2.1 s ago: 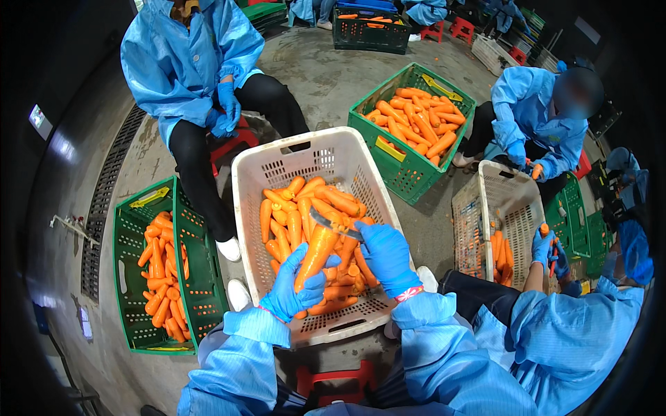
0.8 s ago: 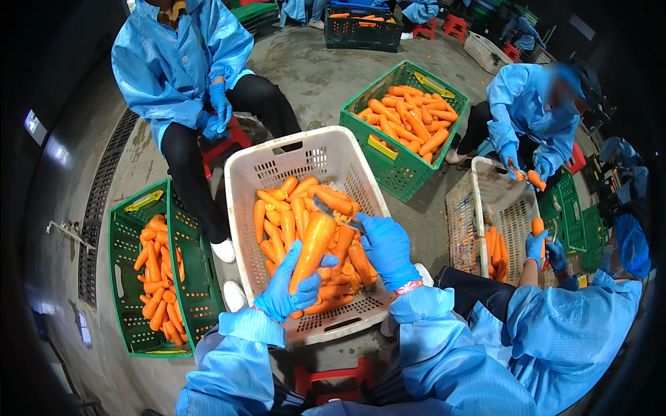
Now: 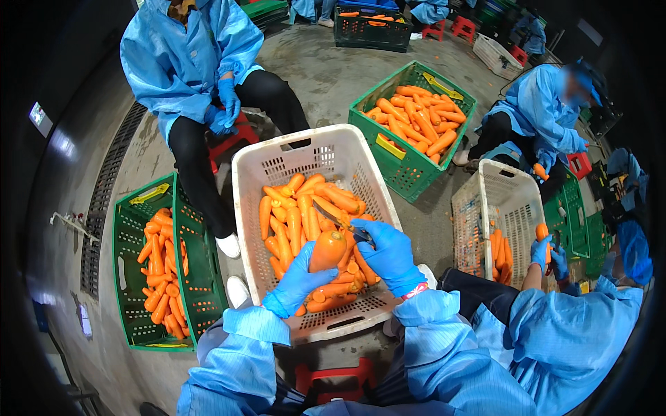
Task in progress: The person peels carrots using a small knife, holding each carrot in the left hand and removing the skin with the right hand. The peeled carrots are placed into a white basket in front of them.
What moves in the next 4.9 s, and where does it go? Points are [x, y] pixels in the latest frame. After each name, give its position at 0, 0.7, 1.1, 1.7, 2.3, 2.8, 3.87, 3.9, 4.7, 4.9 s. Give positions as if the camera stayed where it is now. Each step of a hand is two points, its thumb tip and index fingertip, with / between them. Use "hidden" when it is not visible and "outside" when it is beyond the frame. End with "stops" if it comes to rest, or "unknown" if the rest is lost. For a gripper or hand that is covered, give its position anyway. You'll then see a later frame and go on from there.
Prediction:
small curved knife: [346, 226] [333, 243] [332, 244] [332, 244] [329, 246] [359, 229] [355, 227] [357, 227] [356, 243] [361, 237]
large tapered carrot: [327, 253] [315, 248] [314, 250] [313, 257] [312, 262] [320, 254] [315, 261] [315, 258] [159, 282] [159, 282]
left hand: [336, 271]/[329, 244] [329, 259]/[318, 242] [329, 263]/[319, 243] [329, 268]/[321, 254] [330, 277]/[327, 265] [336, 267]/[333, 261] [324, 251]/[326, 251] [317, 248]/[324, 254] [201, 233]/[217, 222] [263, 232]/[280, 229]
right hand: [359, 241]/[356, 224] [349, 254]/[345, 240] [347, 250]/[348, 245] [345, 252]/[345, 246] [349, 252]/[351, 249] [372, 242]/[374, 237] [369, 240]/[367, 226] [369, 239]/[367, 226] [361, 245]/[365, 227] [366, 249]/[372, 221]

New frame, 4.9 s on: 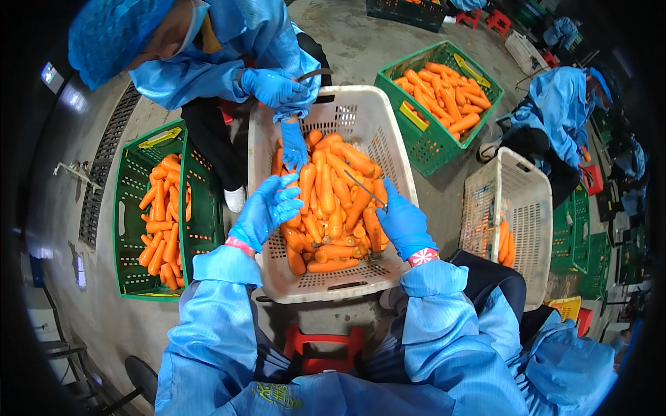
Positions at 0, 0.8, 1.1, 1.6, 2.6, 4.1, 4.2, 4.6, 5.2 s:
small curved knife: [375, 198] [357, 208] [355, 217] [362, 198] [359, 170] [419, 174] [413, 183] [424, 185] [414, 194]
long smooth carrot: hidden hidden hidden [328, 245] [297, 204] hidden hidden hidden hidden
left hand: [274, 178]/[292, 178] [293, 251]/[295, 246] [297, 247]/[298, 243] [330, 250]/[329, 233] [278, 169]/[315, 164] [309, 191]/[323, 192] [315, 193]/[328, 194] [304, 216]/[307, 221] [296, 234]/[296, 236]
right hand: [378, 211]/[388, 183] [366, 221]/[367, 201] [366, 230]/[367, 210] [372, 212]/[374, 192] [353, 188]/[346, 192] [411, 168]/[401, 159] [404, 176]/[394, 169] [415, 176]/[402, 166] [402, 199]/[391, 183]

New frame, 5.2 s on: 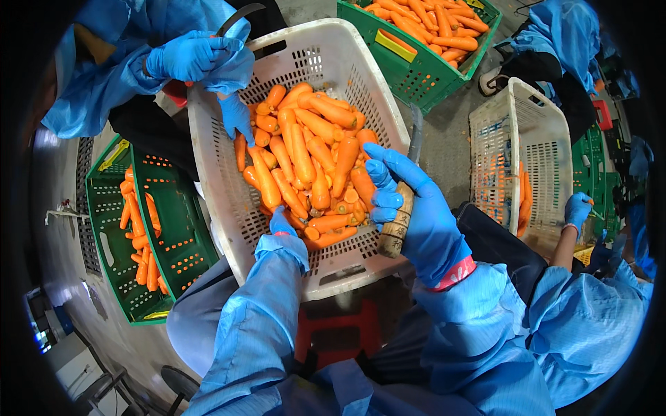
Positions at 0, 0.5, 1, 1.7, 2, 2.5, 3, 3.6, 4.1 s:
small curved knife: [411, 161] [402, 163] [409, 146] [322, 168] [298, 185] [294, 184] [300, 182] [318, 173] [315, 177]
large thick carrot: hidden hidden [307, 191] [279, 171] [274, 167] [280, 173] [290, 177] [294, 180] [297, 190]
left hand: [284, 206]/[285, 208] [295, 201]/[291, 203] [300, 196]/[313, 207] [290, 228]/[299, 195] [279, 223]/[288, 188] [288, 223]/[293, 189] [289, 221]/[302, 200] [289, 228]/[304, 201] [288, 241]/[302, 214]
right hand: [394, 174]/[374, 147] [383, 169]/[360, 150] [387, 144]/[365, 130] [336, 197]/[330, 162] [329, 200]/[320, 177] [328, 197]/[322, 183] [332, 195]/[329, 183] [321, 197]/[336, 196] [318, 217]/[324, 215]

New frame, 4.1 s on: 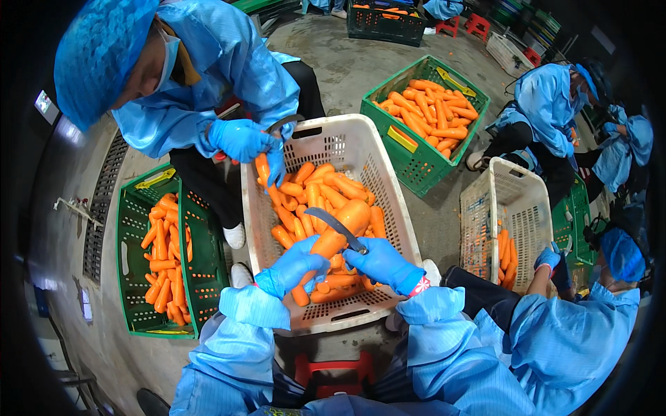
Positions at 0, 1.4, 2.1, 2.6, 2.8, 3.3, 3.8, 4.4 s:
small curved knife: [344, 231] [360, 213] [357, 213] [348, 217] [343, 217] [343, 216] [377, 193] [395, 193]
large thick carrot: [335, 235] [333, 225] [332, 229] [327, 222] [325, 221] [327, 223] [325, 226] [351, 236]
left hand: [325, 266]/[335, 253] [318, 238]/[343, 241] [321, 245]/[342, 248] [314, 235]/[337, 238] [314, 235]/[336, 238] [318, 241]/[339, 242] [314, 245]/[338, 243] [322, 234]/[337, 234]
right hand: [345, 257]/[347, 259] [360, 228]/[367, 229] [353, 237]/[354, 249] [366, 226]/[369, 221] [365, 230]/[366, 221] [356, 231]/[362, 226] [363, 215]/[358, 221] [388, 201]/[363, 199]

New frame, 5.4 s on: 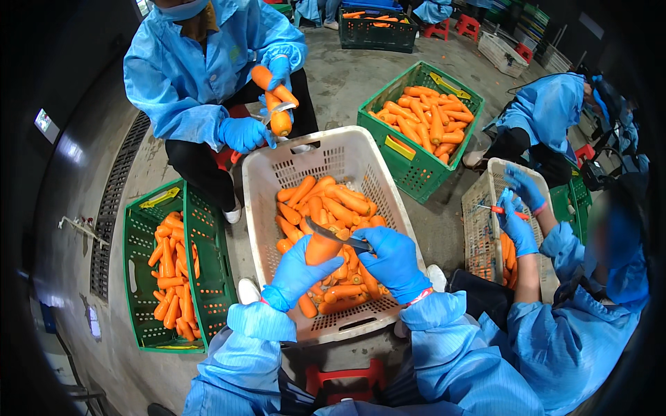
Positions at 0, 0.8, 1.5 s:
small curved knife: [344, 240] [339, 246] [331, 252]
large thick carrot: [324, 245] [318, 247] [325, 263]
left hand: [339, 259]/[328, 239] [333, 261]/[315, 238] [334, 277]/[335, 272]
right hand: [360, 246]/[359, 234] [350, 249]/[354, 247] [347, 253]/[350, 246]

